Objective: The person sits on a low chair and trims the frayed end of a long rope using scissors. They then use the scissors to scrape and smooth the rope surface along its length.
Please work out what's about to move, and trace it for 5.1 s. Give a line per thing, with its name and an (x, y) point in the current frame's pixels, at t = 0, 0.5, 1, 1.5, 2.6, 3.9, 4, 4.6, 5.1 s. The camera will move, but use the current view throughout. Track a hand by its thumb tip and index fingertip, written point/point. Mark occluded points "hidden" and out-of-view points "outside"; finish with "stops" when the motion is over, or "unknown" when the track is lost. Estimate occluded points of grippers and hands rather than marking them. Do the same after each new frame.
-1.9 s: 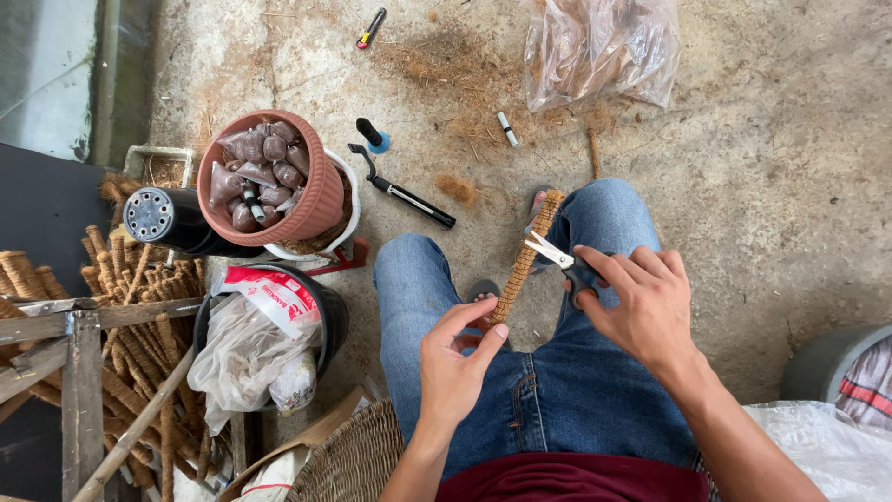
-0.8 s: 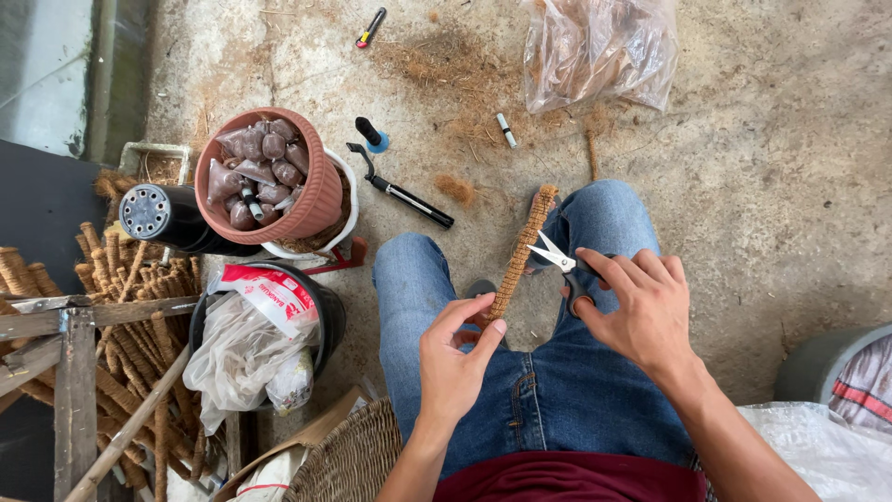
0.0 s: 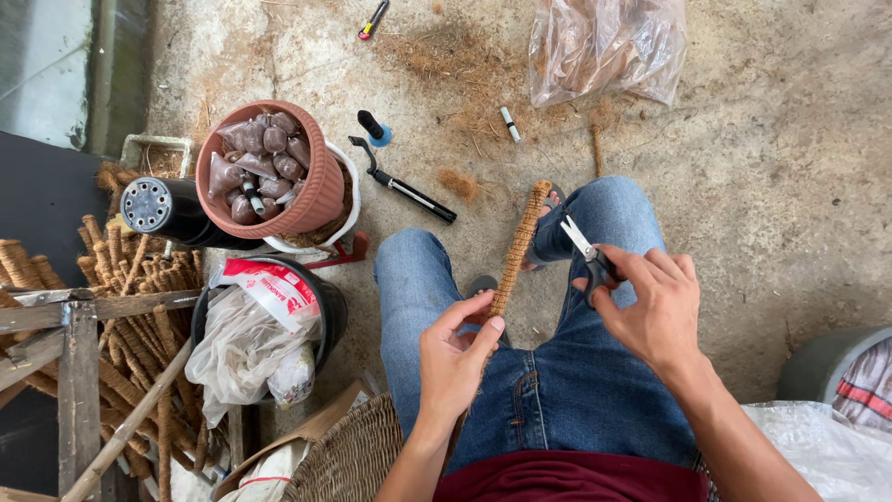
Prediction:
brown coir-rope-wrapped stick: (500, 300) (505, 316) (503, 314) (501, 309) (503, 320) stops
black-handled scissors: (592, 258) (569, 263) (584, 259) (577, 255) (572, 263) (564, 274) stops
right hand: (588, 282)/(597, 251) (576, 295)/(578, 247) (590, 281)/(590, 248) (586, 283)/(588, 249) (573, 293)/(577, 248) (567, 301)/(572, 253) (570, 299)/(571, 253) (574, 303)/(574, 258) (580, 296)/(575, 261)

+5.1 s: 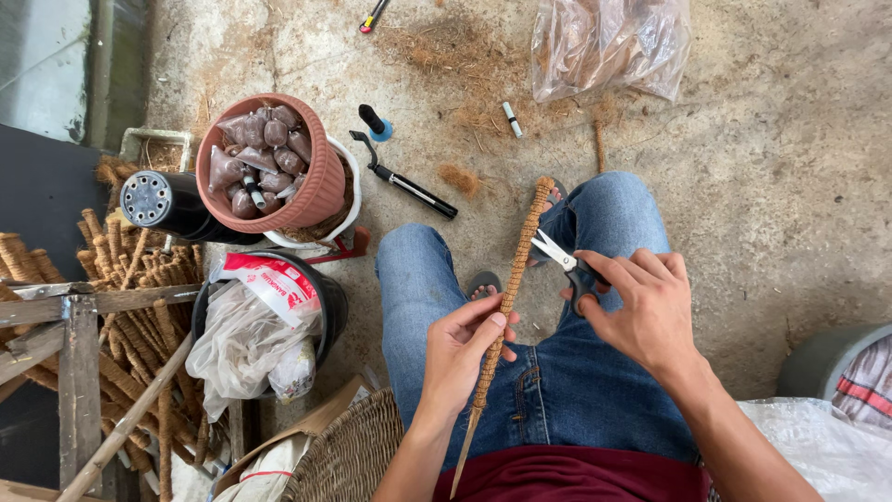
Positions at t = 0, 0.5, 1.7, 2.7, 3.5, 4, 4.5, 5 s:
left hand: (501, 317)/(507, 294) (503, 318)/(506, 294) (501, 318)/(503, 292) (493, 313)/(505, 295) (503, 317)/(519, 305) (496, 316)/(516, 308) stops

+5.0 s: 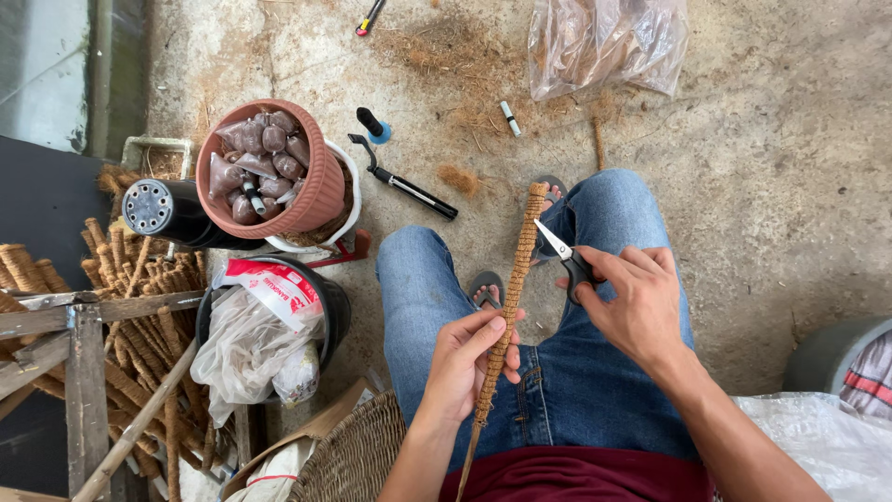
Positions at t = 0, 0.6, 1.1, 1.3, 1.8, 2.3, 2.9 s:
black-handled scissors: (571, 258) (576, 259) (570, 260) (574, 258) (575, 257) (569, 271) (554, 277)
right hand: (573, 282)/(577, 251) (580, 289)/(582, 251) (576, 285)/(577, 246) (582, 280)/(581, 252) (583, 278)/(582, 247) (566, 304)/(573, 257) (560, 300)/(561, 264)

